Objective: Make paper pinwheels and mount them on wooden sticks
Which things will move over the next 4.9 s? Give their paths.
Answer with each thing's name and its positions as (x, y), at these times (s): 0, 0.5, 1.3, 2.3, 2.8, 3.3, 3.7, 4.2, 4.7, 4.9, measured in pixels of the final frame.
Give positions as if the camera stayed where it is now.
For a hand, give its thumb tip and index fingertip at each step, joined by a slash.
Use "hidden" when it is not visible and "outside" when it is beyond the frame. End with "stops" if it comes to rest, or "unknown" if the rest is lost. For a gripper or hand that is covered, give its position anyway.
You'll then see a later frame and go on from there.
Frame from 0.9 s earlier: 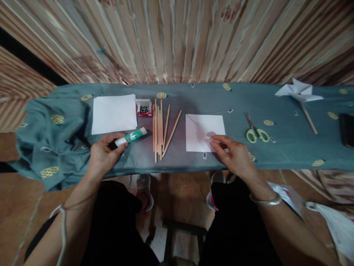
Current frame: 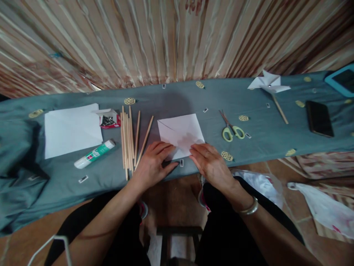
left hand: (177, 162)/(177, 149) (176, 155)/(179, 147) (172, 152)/(178, 145) (180, 160)/(187, 150) (180, 160)/(188, 153) stops
right hand: (192, 156)/(187, 151) (185, 161)/(183, 148) (181, 160)/(178, 149) (193, 154)/(191, 155) (192, 150)/(192, 150) (192, 150)/(192, 152) (191, 150)/(191, 151) (192, 148)/(186, 144) (189, 148)/(182, 142) (195, 146)/(186, 142)

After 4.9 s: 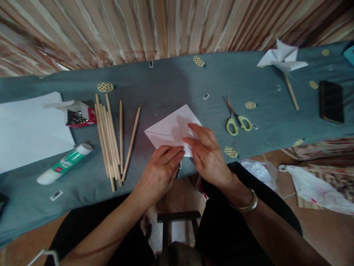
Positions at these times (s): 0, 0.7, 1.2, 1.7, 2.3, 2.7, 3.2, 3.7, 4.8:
white slit paper square for pinwheel: (181, 135) (172, 140) (168, 140) (173, 140) (175, 143) (174, 146) stops
left hand: (179, 162)/(187, 152) (160, 154)/(169, 144) (153, 157)/(155, 144) (147, 151)/(156, 135) (156, 156)/(171, 147) (173, 182)/(184, 176) (177, 182)/(190, 173) (177, 182)/(189, 174) (180, 182)/(192, 174)
right hand: (194, 145)/(183, 139) (204, 146)/(198, 137) (204, 131)/(199, 111) (206, 136)/(201, 123) (194, 167)/(184, 151) (191, 174)/(183, 157) (193, 169)/(185, 166) (193, 159)/(189, 148) (187, 152)/(186, 142)

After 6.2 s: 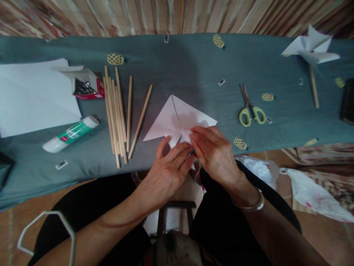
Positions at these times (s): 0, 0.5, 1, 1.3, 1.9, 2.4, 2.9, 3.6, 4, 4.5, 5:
white slit paper square for pinwheel: (181, 130) (180, 130) (181, 129) (180, 128) (181, 129) (180, 131) (184, 133) (187, 139) (187, 135) (184, 134) (178, 133)
left hand: (187, 164)/(195, 159) (188, 163)/(195, 157) (186, 162)/(195, 158) (187, 161)/(196, 157) (185, 163)/(196, 156) (184, 166)/(198, 157) (171, 160)/(172, 134) (172, 142)/(168, 109) (169, 126)/(174, 93) (161, 144)/(167, 120) (178, 169)/(187, 160)
right hand: (194, 141)/(187, 139) (190, 144)/(182, 137) (188, 141)/(177, 134) (187, 139)/(178, 133) (207, 118)/(204, 105) (194, 141)/(195, 140) (209, 131)/(207, 119) (210, 153)/(205, 141) (221, 156)/(207, 134) (202, 164)/(191, 159) (204, 157)/(195, 149)

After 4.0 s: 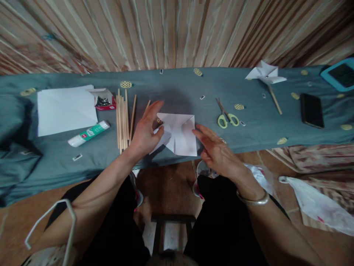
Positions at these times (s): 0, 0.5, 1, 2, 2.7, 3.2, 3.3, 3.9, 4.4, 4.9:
white slit paper square for pinwheel: (176, 134) (174, 132) (168, 132) (179, 130) (178, 128) stops
left hand: (162, 127)/(164, 103) (155, 137)/(158, 118) (169, 159)/(176, 151) (167, 153)/(182, 145) (172, 154)/(181, 151) (174, 152)/(183, 146) (174, 152)/(183, 146) (176, 152)/(185, 144) stops
right hand: (205, 151)/(191, 133) (189, 156)/(180, 152) (189, 150)/(182, 144) (190, 155)/(185, 147) (189, 150)/(184, 149) (187, 138)/(185, 135) (187, 137)/(185, 134) (187, 136)/(184, 134) (186, 135)/(183, 134) (186, 136)/(182, 137)

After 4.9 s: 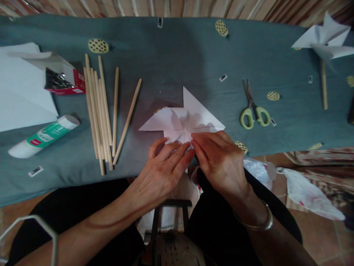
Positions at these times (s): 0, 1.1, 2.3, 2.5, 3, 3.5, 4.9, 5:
white slit paper square for pinwheel: (183, 129) (183, 129) (184, 129) (181, 128) (176, 135) (184, 135) (183, 131) (183, 131)
left hand: (182, 164)/(193, 152) (183, 163)/(191, 155) (178, 164)/(192, 153) (177, 161)/(191, 151) (157, 146)/(158, 123) (163, 129)/(175, 105) (173, 168)/(183, 164) (174, 168)/(185, 162)
right hand: (196, 143)/(189, 142) (193, 142)/(186, 133) (223, 127)/(219, 110) (222, 129)/(216, 115) (215, 145)/(208, 136) (209, 166)/(198, 144) (196, 160)/(188, 157) (195, 156)/(188, 152)

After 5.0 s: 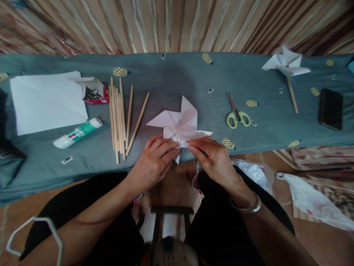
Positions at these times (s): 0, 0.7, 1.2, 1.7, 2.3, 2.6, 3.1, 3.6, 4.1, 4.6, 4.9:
left hand: (174, 157)/(182, 153) (177, 155)/(188, 146) stops
right hand: (190, 147)/(185, 145) (189, 140)/(189, 133) stops

